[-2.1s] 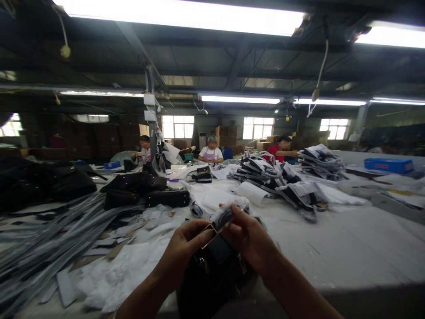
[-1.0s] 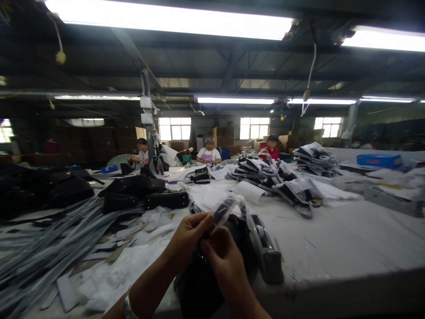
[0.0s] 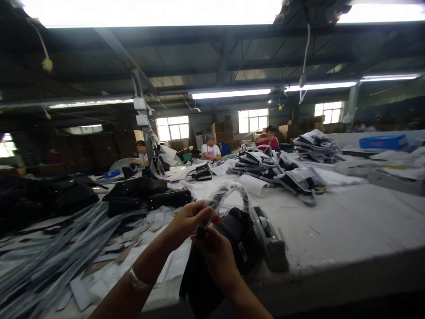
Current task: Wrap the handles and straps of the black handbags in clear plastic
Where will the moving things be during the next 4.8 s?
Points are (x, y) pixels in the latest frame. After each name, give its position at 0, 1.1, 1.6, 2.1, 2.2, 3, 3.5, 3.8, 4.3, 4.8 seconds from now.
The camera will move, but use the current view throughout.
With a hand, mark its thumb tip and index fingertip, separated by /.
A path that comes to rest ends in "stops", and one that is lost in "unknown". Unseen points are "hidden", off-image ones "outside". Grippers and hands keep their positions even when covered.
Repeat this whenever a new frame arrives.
black handbag: (222, 257) (211, 249) (211, 244) (211, 239) (210, 238) (208, 262) (208, 262) (206, 264) (209, 258) (212, 260)
coiled strap in clear plastic: hidden hidden hidden (242, 190) (242, 200) (221, 233) (220, 237) (211, 219) (207, 200) (208, 203)
left hand: (212, 209)/(217, 216) (187, 235)/(188, 233) unknown
right hand: (196, 239)/(196, 231) (231, 246)/(223, 243) (228, 211)/(230, 208) (251, 183)/(247, 191) (253, 191)/(248, 199) (233, 220)/(225, 227) (229, 224)/(227, 231) (217, 206)/(216, 211) (211, 186)/(210, 192) (213, 188)/(209, 198)

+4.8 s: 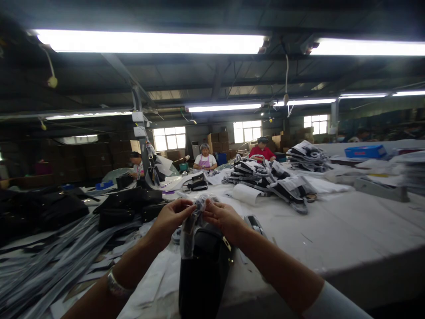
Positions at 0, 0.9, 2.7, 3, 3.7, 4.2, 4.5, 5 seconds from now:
black handbag: (203, 268) (207, 268) (200, 254) (201, 253) (207, 256) (206, 262) (203, 269) (198, 281)
brown cardboard strip: hidden hidden hidden (228, 211) (214, 219) (197, 207) (198, 214) (191, 216)
left hand: (199, 206)/(196, 205) (204, 208)/(207, 209) (191, 206)/(191, 208) (192, 205)/(192, 208) (203, 209)/(203, 209) (209, 219)/(210, 215) (207, 221)/(204, 216) (206, 224)/(205, 216)
right hand: (205, 197)/(202, 206) (203, 200)/(202, 207) (230, 232)/(232, 228) (233, 219)/(234, 218) (218, 220)/(217, 230) (212, 216)/(207, 225) (209, 218)/(203, 221) (208, 222)/(203, 229)

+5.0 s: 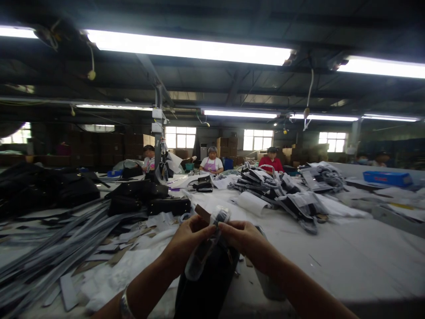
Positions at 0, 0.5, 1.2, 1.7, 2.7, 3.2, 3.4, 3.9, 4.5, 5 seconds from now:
black handbag: (207, 279) (206, 276) (207, 278) (212, 277) (210, 277) (215, 269) (216, 269) (214, 269) (216, 279) (215, 280)
brown cardboard strip: (205, 215) (206, 224) (207, 226) hidden hidden hidden hidden hidden hidden hidden
left hand: (219, 225)/(217, 218) (217, 228)/(213, 224) (213, 232)/(217, 234) (208, 231)/(215, 222) (217, 226)/(217, 221) (220, 230)/(213, 219) (218, 232)/(212, 221) (215, 232)/(210, 220) (220, 237)/(216, 224) (218, 244)/(218, 228)
right hand: (221, 223)/(214, 229) (222, 234)/(216, 226) (219, 232)/(215, 231) (213, 230)/(216, 232) (218, 228)/(213, 226) (269, 249)/(272, 259) (270, 243)/(268, 248) (277, 273)/(276, 278) (225, 239)/(223, 250) (221, 238)/(222, 253)

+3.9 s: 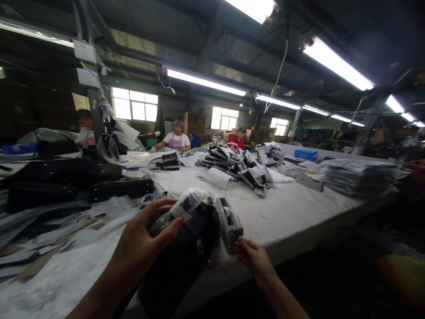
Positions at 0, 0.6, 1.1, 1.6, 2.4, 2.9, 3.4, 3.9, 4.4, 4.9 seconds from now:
black handbag: (181, 257) (182, 269) (182, 270) (179, 263) (184, 265) (181, 255) (176, 244) (180, 246) stops
coiled strap in clear plastic: hidden hidden hidden hidden hidden (184, 195) (187, 198) (190, 200) stops
left hand: (182, 216)/(175, 203) (188, 220)/(182, 207) (186, 229)/(185, 211) (185, 225)/(184, 209) (187, 225)/(185, 210) (164, 230)/(161, 208) (161, 225)/(162, 223) (160, 250)/(149, 230) (152, 273)/(152, 264) (143, 275)/(149, 269)
right hand: (239, 236)/(237, 239) (194, 224)/(192, 235) (188, 222)/(190, 235) (193, 224)/(182, 221) (190, 222)/(187, 228) (188, 172)/(191, 188) (181, 166)/(184, 180) (194, 191)/(195, 202) (163, 278)/(161, 274) (159, 268)/(157, 267)

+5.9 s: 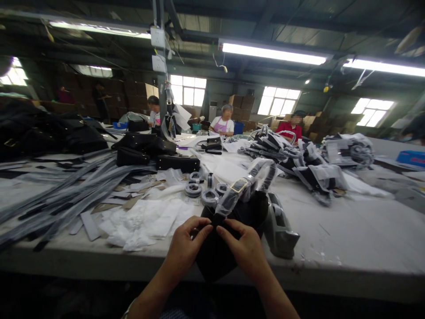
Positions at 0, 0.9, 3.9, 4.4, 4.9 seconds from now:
clear plastic sleeve: hidden hidden hidden (175, 200) (165, 219)
left hand: (211, 226)/(212, 224) (209, 225)/(211, 217) (191, 203)/(191, 202) (178, 194)/(176, 195) (173, 208)/(173, 211)

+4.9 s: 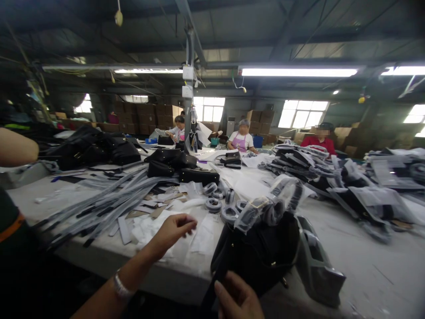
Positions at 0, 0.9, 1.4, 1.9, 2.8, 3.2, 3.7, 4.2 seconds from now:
clear plastic sleeve: (189, 232) (181, 302) (179, 315) (202, 302) (217, 265) (217, 266) (222, 266) (214, 283)
left hand: (198, 223)/(196, 225) (188, 306)/(183, 301) (184, 314)/(185, 309) (206, 282)/(208, 287) (219, 254)/(221, 257) (218, 258)/(221, 254) (216, 277)/(223, 269) unknown
right hand: (216, 281)/(212, 274) (217, 280)/(213, 287) (215, 273)/(216, 296) (222, 275)/(214, 290) (224, 250)/(222, 259) (221, 248)/(222, 263) (222, 261)/(221, 282) (226, 259)/(224, 284)

